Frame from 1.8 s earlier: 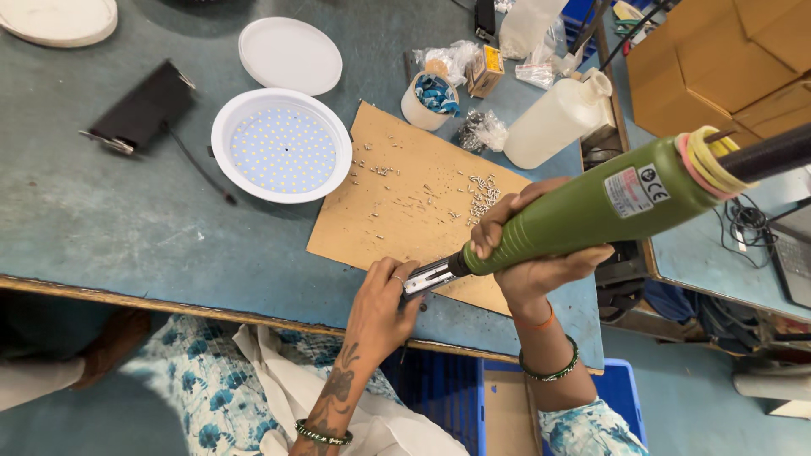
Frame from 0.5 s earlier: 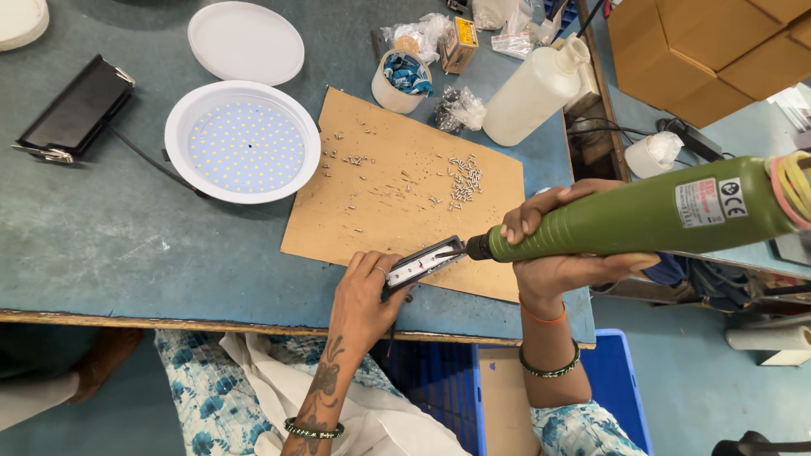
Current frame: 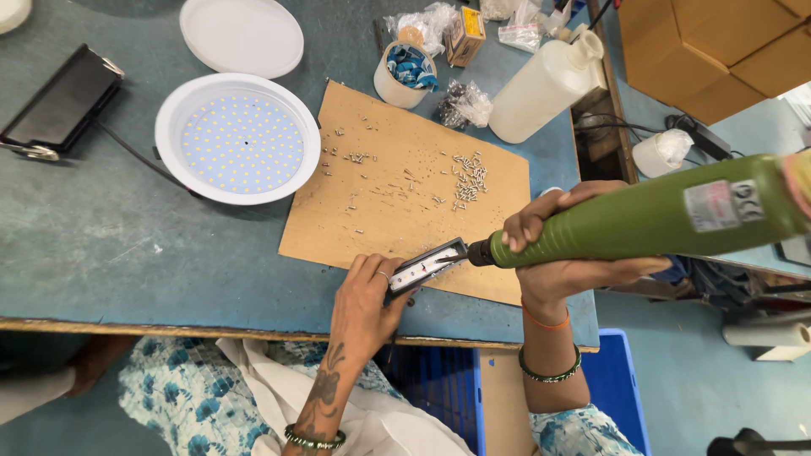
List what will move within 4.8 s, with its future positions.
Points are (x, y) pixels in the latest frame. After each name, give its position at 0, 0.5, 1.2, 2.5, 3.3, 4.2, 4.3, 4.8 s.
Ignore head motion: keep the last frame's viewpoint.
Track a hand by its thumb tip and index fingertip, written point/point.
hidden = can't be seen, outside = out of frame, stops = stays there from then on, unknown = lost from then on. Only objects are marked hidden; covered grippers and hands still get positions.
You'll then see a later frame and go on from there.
green electric screwdriver: (634, 220) (624, 208) (666, 229) (667, 230) (648, 256) (645, 250) (639, 246) (621, 233)
right hand: (682, 288)/(565, 212) (675, 272)/(562, 203) (694, 293)/(597, 209) (679, 287)/(583, 209) (686, 328)/(561, 235) (684, 319)/(557, 230) (677, 313)/(555, 225) (661, 304)/(544, 218)

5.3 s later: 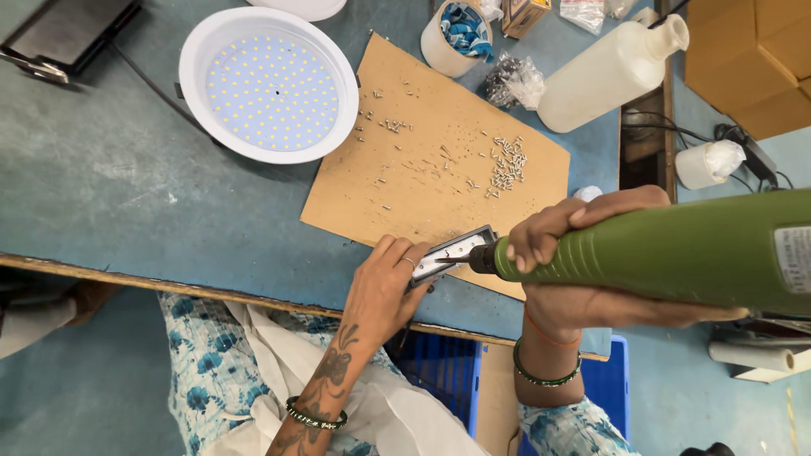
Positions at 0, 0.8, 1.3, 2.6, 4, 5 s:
green electric screwdriver: (678, 251) (643, 251) (631, 250) (779, 297) (664, 176) (664, 176)
black linear LED light housing: (449, 256) (450, 253) (448, 244) (41, 165) (57, 148) hidden
round white LED downlight: (269, 86) (269, 86) (269, 86) (269, 86) (444, 280) (456, 276)
left hand: (427, 284)/(428, 246) (428, 284)/(429, 245) (427, 285)/(429, 240) (59, 182)/outside (434, 239)/(421, 239) (413, 252)/(410, 237)
right hand: (758, 337)/(584, 231) (729, 353)/(614, 235) (734, 359)/(609, 269) (801, 338)/(724, 244) (495, 307)/(493, 275) (463, 311)/(441, 269)

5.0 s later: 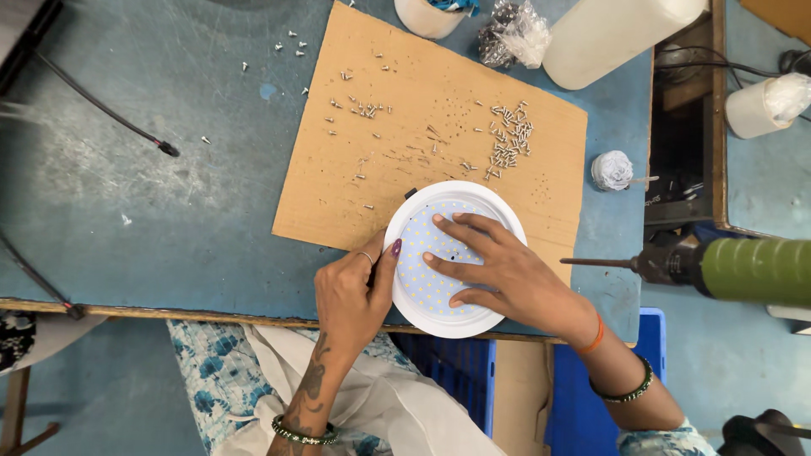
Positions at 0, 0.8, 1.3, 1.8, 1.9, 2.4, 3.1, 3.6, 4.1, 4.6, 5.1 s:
round white LED downlight: (454, 260) (454, 259) (455, 261) (457, 263) (458, 263) (460, 265) (460, 267) (460, 267) (453, 272) (441, 278) (441, 281)
right hand: (453, 309)/(426, 264) (464, 306)/(429, 283) (454, 307)/(425, 264) (443, 304)/(423, 253) (441, 304)/(424, 251) (433, 299)/(424, 247) (436, 300)/(426, 248) (435, 300)/(427, 248) (435, 303)/(429, 248) (434, 303)/(434, 249) (439, 308)/(438, 253)

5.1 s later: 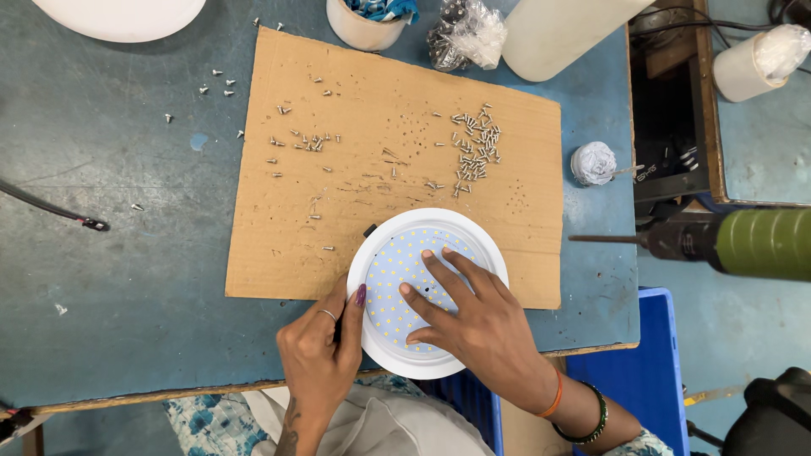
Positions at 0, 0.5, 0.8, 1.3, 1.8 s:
left hand: (354, 293)/(350, 269) (354, 297)/(352, 273) (354, 297)/(354, 275) (347, 293)/(347, 271) (376, 311)/(374, 281)
right hand: (413, 347)/(406, 290) (411, 344)/(402, 291) (411, 344)/(403, 292) (737, 334)/(799, 319) (678, 345)/(693, 325)

